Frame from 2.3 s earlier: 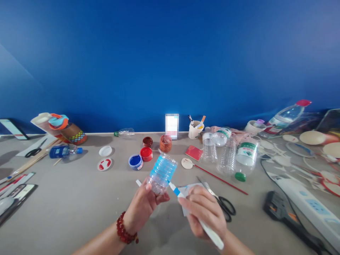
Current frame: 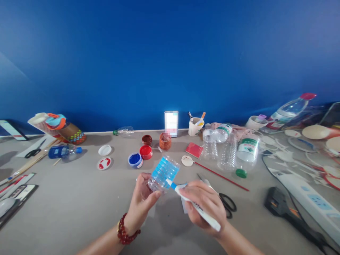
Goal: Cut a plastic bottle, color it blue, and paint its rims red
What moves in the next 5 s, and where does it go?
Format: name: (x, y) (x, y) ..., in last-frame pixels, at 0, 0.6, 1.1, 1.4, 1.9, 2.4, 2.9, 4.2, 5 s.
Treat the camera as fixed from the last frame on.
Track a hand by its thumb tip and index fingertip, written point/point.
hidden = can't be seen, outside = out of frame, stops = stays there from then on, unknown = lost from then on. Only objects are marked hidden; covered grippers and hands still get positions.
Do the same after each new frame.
white marker with blue tip: (193, 205) (196, 200) (193, 209) (192, 212) (194, 206) (199, 193) (195, 206) (194, 215) (195, 210)
left hand: (159, 189)/(155, 182) (159, 189)/(155, 182) (152, 180)/(161, 184) (152, 179)/(162, 185) (152, 178)/(164, 185) (151, 178)/(164, 184) (148, 176)/(163, 184) (161, 196)/(151, 179) (148, 178)/(161, 181)
right hand: (192, 195)/(181, 191) (194, 192)/(185, 188) (191, 198)/(181, 195) (190, 201)/(180, 198) (191, 199)/(181, 196) (195, 191)/(186, 187) (194, 196)/(185, 193) (191, 206)/(180, 205) (193, 201)/(183, 200)

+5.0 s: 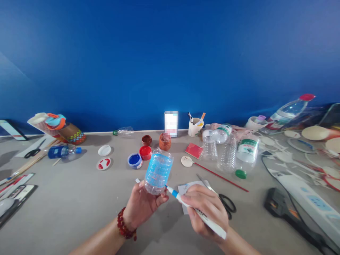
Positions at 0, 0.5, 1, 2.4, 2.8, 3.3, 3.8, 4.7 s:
cut plastic bottle, partly colored blue: (159, 171) (154, 179) (152, 224) (169, 211) (171, 206) (171, 204) (171, 208) (171, 200)
white marker with blue tip: (195, 211) (196, 210) (195, 209) (202, 221) (208, 210) (208, 208) (209, 203) (208, 207)
left hand: (148, 179)/(161, 181) (144, 182)/(159, 180) (139, 195)/(162, 186) (157, 205)/(168, 186) (156, 202)/(166, 181) (156, 205)/(165, 180) (158, 210)/(168, 184) (161, 207)/(166, 181)
right hand: (193, 202)/(182, 201) (192, 202)/(183, 204) (192, 207)/(185, 210) (194, 214)/(185, 219) (199, 203)/(193, 205) (202, 202)/(194, 207) (203, 196)/(198, 208) (201, 198)/(195, 208)

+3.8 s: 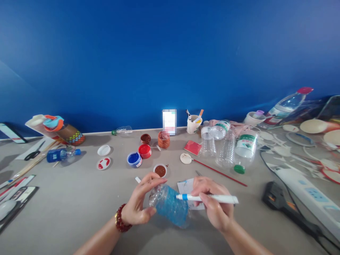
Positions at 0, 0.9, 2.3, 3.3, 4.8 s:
cut plastic bottle, partly colored blue: (169, 205) (170, 197) (165, 175) (162, 204) (166, 200)
white marker with blue tip: (207, 198) (205, 202) (195, 217) (203, 195) (207, 210)
left hand: (156, 206)/(167, 181) (160, 204)/(165, 178) (150, 179)/(160, 180) (145, 183)/(161, 189) (153, 200)/(161, 179)
right hand: (201, 191)/(196, 203) (199, 194)/(193, 204) (191, 207)/(179, 201) (201, 187)/(192, 196) (200, 200)/(191, 210)

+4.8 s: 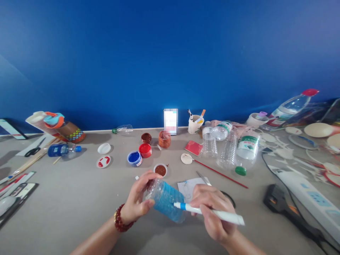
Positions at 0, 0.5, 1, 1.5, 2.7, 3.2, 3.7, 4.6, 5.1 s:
cut plastic bottle, partly colored blue: (166, 200) (167, 197) (169, 209) (171, 207) (168, 179) (163, 175) (160, 175) (166, 177) (165, 175)
white marker with blue tip: (208, 212) (208, 216) (210, 197) (198, 180) (205, 201) (204, 208) (204, 202) (205, 208) (205, 209)
left hand: (153, 201)/(161, 179) (155, 203)/(160, 179) (153, 213)/(165, 186) (146, 209)/(160, 184) (159, 197)/(158, 183) (151, 185)/(156, 179) (147, 179)/(162, 184) (158, 195)/(153, 177) (159, 193)/(151, 176)
right hand: (201, 202)/(192, 212) (199, 203)/(192, 215) (204, 186)/(198, 201) (197, 171)/(195, 185) (202, 196)/(191, 196) stops

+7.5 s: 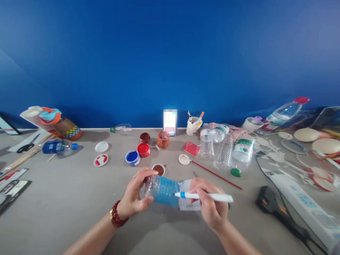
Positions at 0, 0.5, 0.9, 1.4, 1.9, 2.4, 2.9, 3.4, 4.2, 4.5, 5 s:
cut plastic bottle, partly colored blue: (164, 191) (162, 173) (163, 154) (161, 152) (163, 165) (166, 180) (168, 188) (166, 181) (158, 160) (159, 162) (163, 164)
white marker with blue tip: (203, 196) (204, 183) (205, 167) (198, 167) (200, 158) (199, 160) (201, 162) (193, 158) (194, 161) (193, 167) (190, 172)
left hand: (153, 199)/(157, 175) (150, 183)/(151, 160) (153, 164)/(151, 145) (153, 161)/(150, 144) (152, 178)/(155, 157) (152, 192)/(160, 170) (149, 199)/(159, 178) (149, 189)/(156, 165) (146, 167)/(158, 166) (148, 169)/(159, 165) (154, 174)/(154, 169)
right hand: (198, 188)/(191, 198) (199, 175)/(193, 188) (199, 158)/(191, 163) (194, 160)/(187, 163) (195, 153)/(191, 164) (196, 154)/(192, 165) (197, 155)/(196, 167) (191, 149)/(190, 161) (197, 154)/(189, 160) (194, 161)/(186, 164) (188, 168)/(180, 166)

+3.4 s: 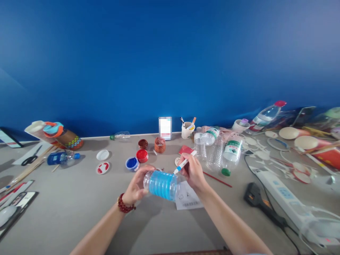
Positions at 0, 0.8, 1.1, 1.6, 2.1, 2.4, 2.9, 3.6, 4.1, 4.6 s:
cut plastic bottle, partly colored blue: (161, 185) (155, 166) (156, 167) (159, 169) (155, 166) stops
white marker with blue tip: (185, 162) (185, 165) (184, 171) (182, 176) (182, 175) (181, 175) (180, 177) stops
left hand: (147, 192)/(153, 171) (145, 173)/(156, 171) (146, 174)/(156, 170) (151, 179)/(152, 174) (148, 176)/(149, 172) (149, 175)/(153, 174) (149, 175)/(154, 174) (148, 175)/(156, 172) stops
right hand: (183, 154)/(182, 165) (187, 159)/(181, 164) (184, 165)/(178, 168) (180, 173)/(173, 171) unknown

